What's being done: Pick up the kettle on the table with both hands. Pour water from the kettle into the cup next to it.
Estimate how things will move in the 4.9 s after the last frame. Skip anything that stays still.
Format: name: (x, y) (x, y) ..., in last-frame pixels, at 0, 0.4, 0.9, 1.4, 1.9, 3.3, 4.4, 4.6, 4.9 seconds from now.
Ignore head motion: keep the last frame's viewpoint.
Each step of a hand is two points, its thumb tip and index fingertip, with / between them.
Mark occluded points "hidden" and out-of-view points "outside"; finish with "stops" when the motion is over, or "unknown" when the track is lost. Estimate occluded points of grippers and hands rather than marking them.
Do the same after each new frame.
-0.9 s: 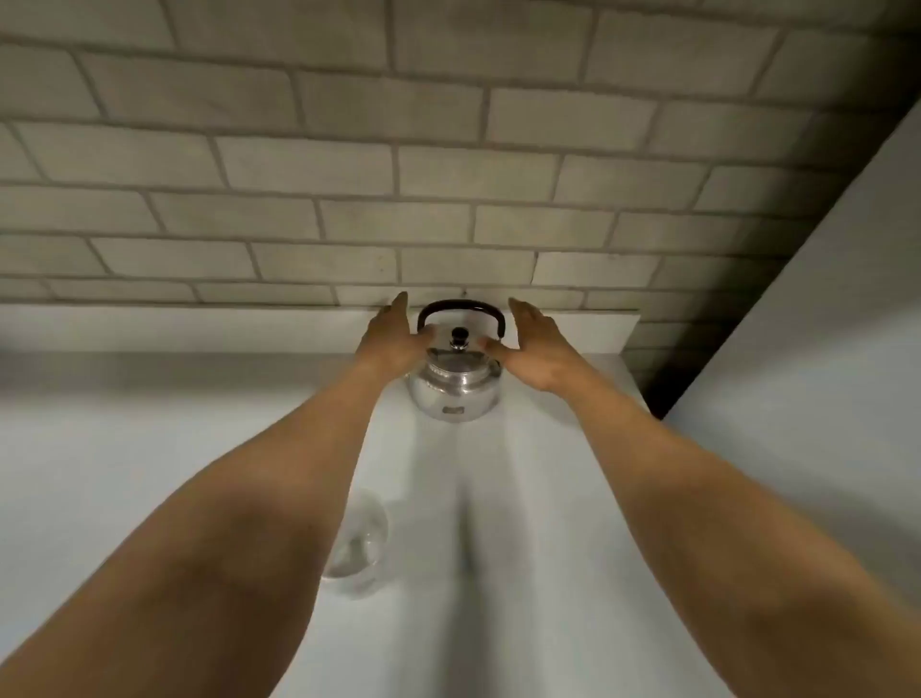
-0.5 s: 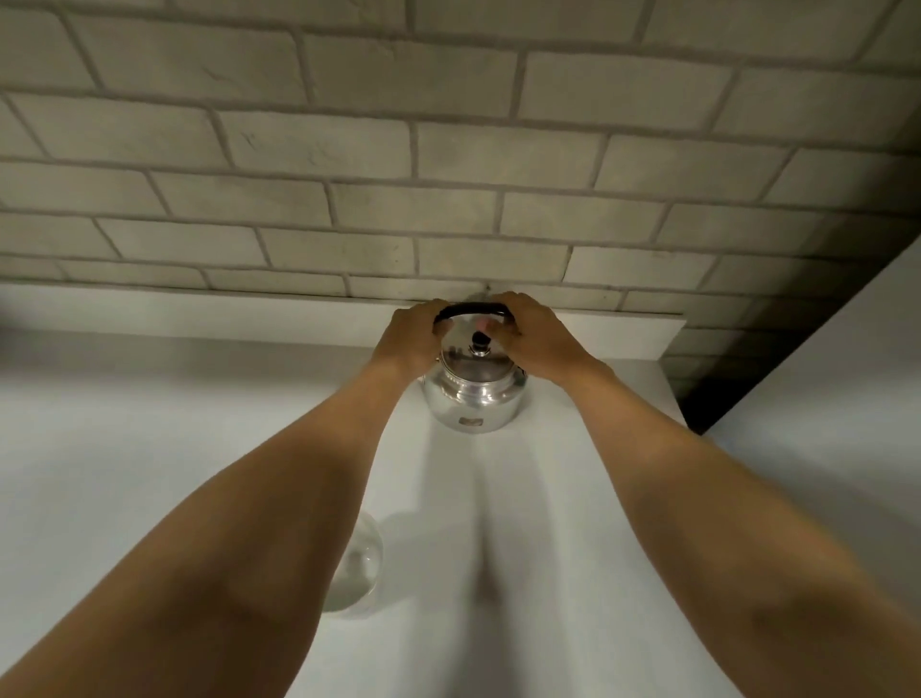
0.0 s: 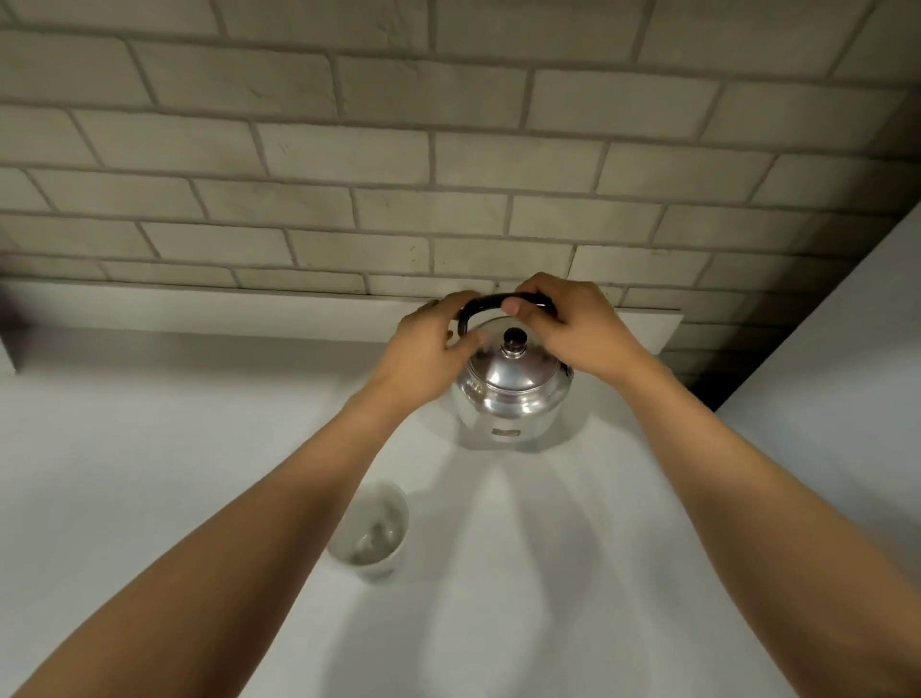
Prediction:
silver metal kettle with black handle: (511, 381) (542, 436) (544, 545) (529, 558) (538, 546) (566, 523) (554, 524) stops
left hand: (482, 331)/(476, 296) (540, 497)/(499, 408) (545, 621)/(515, 518) (508, 599)/(489, 518) (485, 570)/(484, 508) (496, 554)/(486, 493) (485, 556)/(467, 487) stops
right hand: (510, 299)/(514, 310) (536, 331)/(549, 346) (525, 447)/(538, 452) (439, 450)/(464, 442) (398, 455)/(426, 440) (378, 453)/(419, 443) (360, 462)/(408, 451) (358, 464)/(416, 448) (358, 463)/(417, 446)

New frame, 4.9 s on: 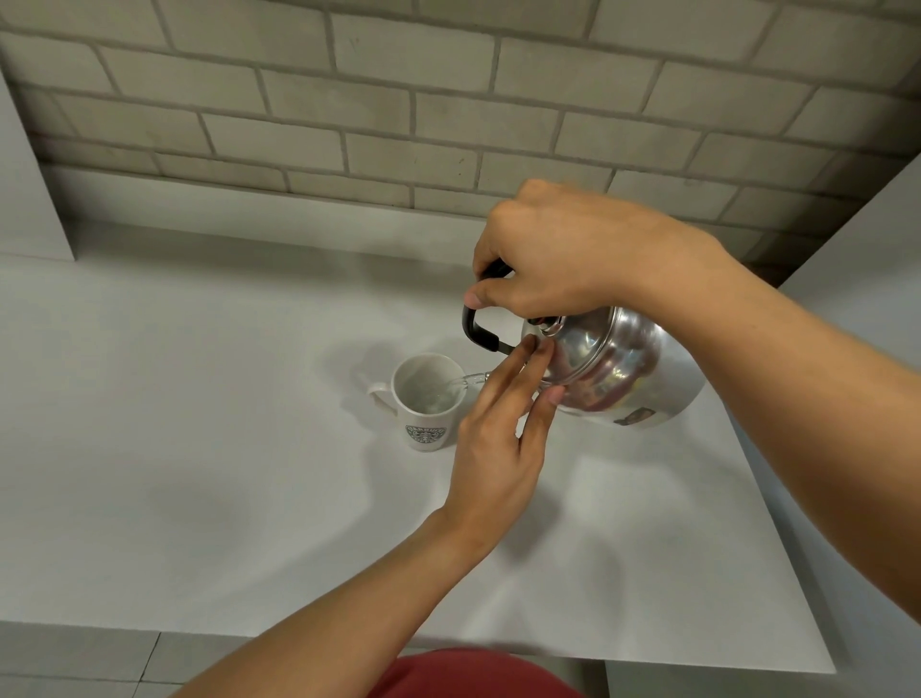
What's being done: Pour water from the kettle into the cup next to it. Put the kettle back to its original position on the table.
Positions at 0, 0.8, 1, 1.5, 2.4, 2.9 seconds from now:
silver metal kettle with black handle: (612, 354) (586, 378) (595, 380) (592, 362) (537, 281) (523, 273)
left hand: (549, 387)/(540, 334) (535, 386)/(528, 366) (544, 336)/(523, 288) (549, 296)/(552, 279) (504, 221)/(515, 211) (495, 229)/(505, 214)
right hand: (460, 293)/(503, 289) (559, 270)/(557, 272) (602, 277)/(594, 277) (649, 301)/(647, 263) (592, 236)/(576, 205) (571, 243)/(556, 211)

